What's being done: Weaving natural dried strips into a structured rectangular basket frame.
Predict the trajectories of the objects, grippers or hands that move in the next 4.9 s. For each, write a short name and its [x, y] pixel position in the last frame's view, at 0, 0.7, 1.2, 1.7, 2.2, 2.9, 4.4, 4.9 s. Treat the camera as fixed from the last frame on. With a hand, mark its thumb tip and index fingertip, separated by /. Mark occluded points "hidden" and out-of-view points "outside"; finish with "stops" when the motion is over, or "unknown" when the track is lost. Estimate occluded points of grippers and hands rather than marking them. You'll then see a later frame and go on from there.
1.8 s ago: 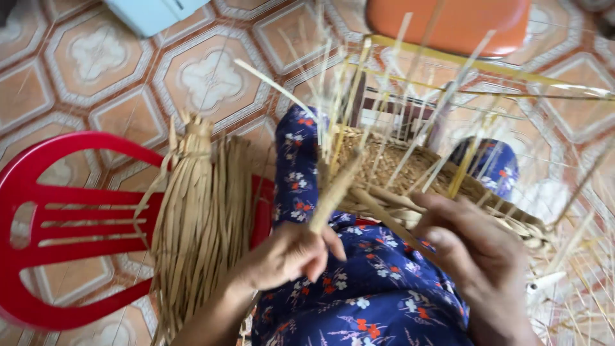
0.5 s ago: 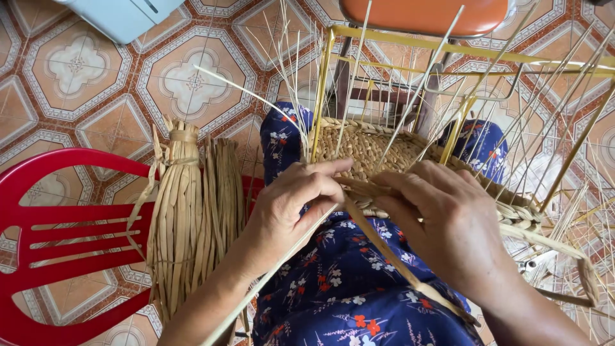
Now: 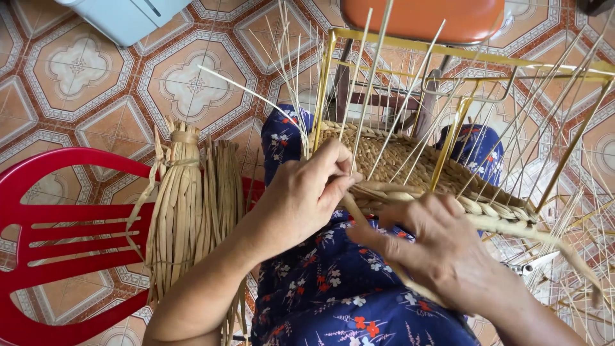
left hand: [351, 174]/[345, 169] [351, 168]/[351, 170] [351, 170]/[349, 170] [374, 181]/[376, 180] [374, 167]/[369, 157] [369, 185]/[366, 180] [395, 179]/[384, 178] [403, 182]/[405, 179]
right hand: [384, 239]/[368, 218] [405, 183]/[394, 170] [419, 176]/[408, 181] [443, 208]/[446, 195] [403, 225]/[406, 197] [429, 178]/[421, 166] [422, 177]/[413, 151] [451, 202]/[460, 180]

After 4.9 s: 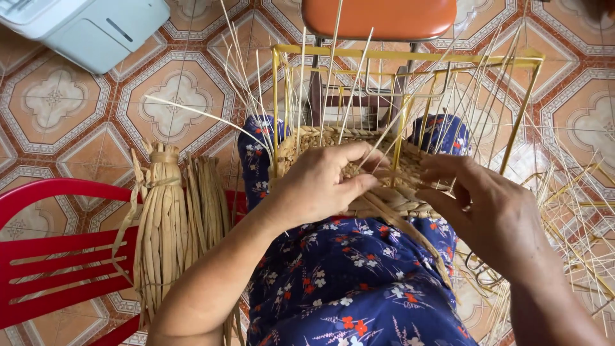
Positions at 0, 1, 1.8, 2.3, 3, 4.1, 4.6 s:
woven basket with yellow rectangular frame: [384, 144] [381, 150] [385, 155] [384, 157] [384, 152] [375, 154] [377, 143]
left hand: [374, 177]/[376, 174] [385, 196]/[374, 187] [382, 179]/[378, 186] [366, 165]/[368, 164] [373, 224]/[385, 177] [402, 193]/[401, 190] [412, 171]/[409, 168]
right hand: [421, 191]/[427, 169] [421, 172]/[434, 162] [430, 150]/[425, 142] [460, 185]/[449, 173] [531, 230]/[512, 222] [505, 201]/[480, 183] [440, 191]/[434, 186]

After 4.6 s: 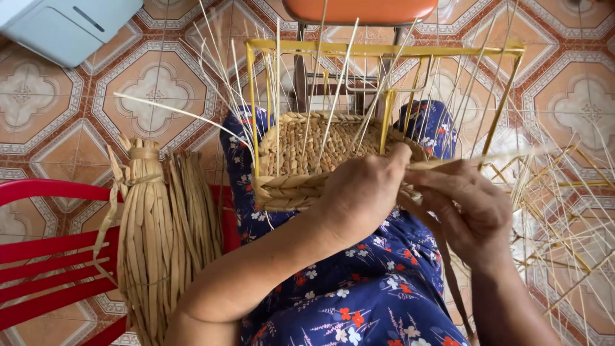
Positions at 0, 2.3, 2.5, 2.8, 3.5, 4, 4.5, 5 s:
dried tan weaving strip: hidden [180, 219] [285, 242] [488, 233] [543, 217] [545, 206] [531, 211] [513, 191]
left hand: [400, 167]/[398, 164] [173, 237]/[208, 234] [252, 257]/[283, 265] [357, 249]/[363, 225] [405, 191]/[400, 182] [401, 195]/[394, 191] [408, 187]/[411, 174] [411, 186]/[409, 179]
right hand: [428, 187]/[423, 182] [441, 217]/[435, 208] [377, 247]/[368, 208] [547, 225]/[540, 221] [452, 208]/[451, 192] [404, 200]/[417, 185] [466, 227]/[470, 213] [429, 178]/[436, 150]

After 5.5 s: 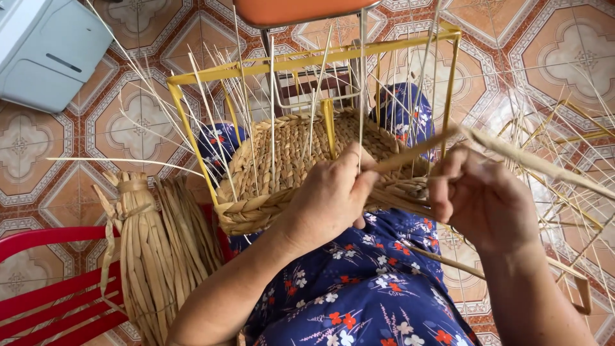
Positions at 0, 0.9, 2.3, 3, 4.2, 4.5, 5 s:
dried tan weaving strip: [480, 139] [488, 179] hidden hidden hidden hidden hidden
left hand: [375, 172]/[371, 171] [382, 178]/[371, 156] [403, 175]/[404, 172] [419, 196]/[416, 137] [418, 164]/[419, 163] [386, 177]/[383, 155] [425, 170]/[412, 168]
right hand: [479, 160]/[452, 171] [438, 231]/[443, 196] [449, 185]/[466, 155] [465, 216]/[468, 203] [462, 179]/[470, 172] [459, 226]/[468, 184] [480, 190]/[486, 177]

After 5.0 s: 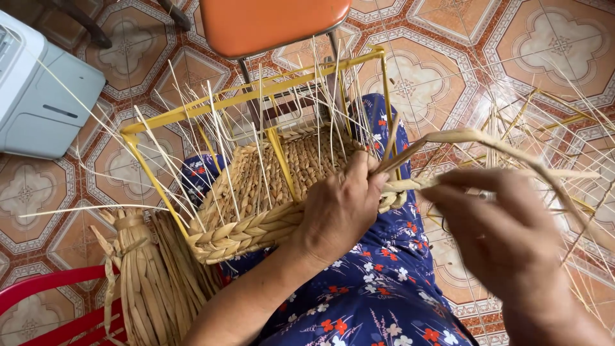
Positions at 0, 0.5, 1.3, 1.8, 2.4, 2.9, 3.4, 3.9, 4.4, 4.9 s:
woven basket with yellow rectangular frame: [279, 173] [275, 172] [279, 168] [274, 172] [277, 171] [266, 180] [279, 174] [274, 169] [276, 172] [191, 160]
left hand: [386, 175]/[374, 175] [377, 182]/[375, 169] [385, 170]/[387, 166] [386, 174]/[383, 172] [393, 193]/[382, 142] [390, 181]/[375, 182] [387, 175]/[377, 178] [394, 177]/[385, 175] [413, 168]/[394, 154] [194, 56]/[183, 56]
right hand: [431, 192]/[433, 179] [416, 152]/[408, 146] [454, 188]/[454, 140] [417, 188]/[420, 173] [443, 227]/[442, 211] [378, 168]/[372, 153] [398, 130]/[388, 129] [475, 171]/[446, 154] [402, 164]/[400, 155] [402, 179]/[397, 172]

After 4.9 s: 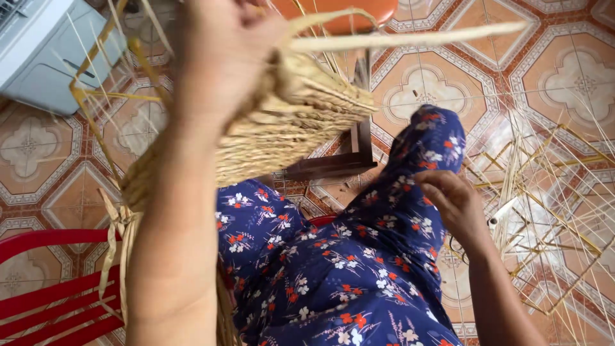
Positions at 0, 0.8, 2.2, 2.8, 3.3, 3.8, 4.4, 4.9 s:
woven basket with yellow rectangular frame: [250, 115] [321, 152] [312, 144] [300, 144] [310, 142] [304, 142] [312, 142] [314, 141]
left hand: [282, 15]/[271, 13] [211, 191]/[212, 177] [224, 186]/[224, 186] [213, 182]/[219, 181] [231, 186]/[231, 181] [238, 180]/[239, 182] [226, 179]/[222, 167] [250, 177]/[244, 176]
right hand: [423, 184]/[418, 177] [441, 169]/[443, 156] [236, 201]/[230, 198] [268, 218]/[249, 201] [253, 172]/[237, 162] [248, 185]/[246, 167] [280, 217]/[289, 206] [263, 182]/[260, 175]

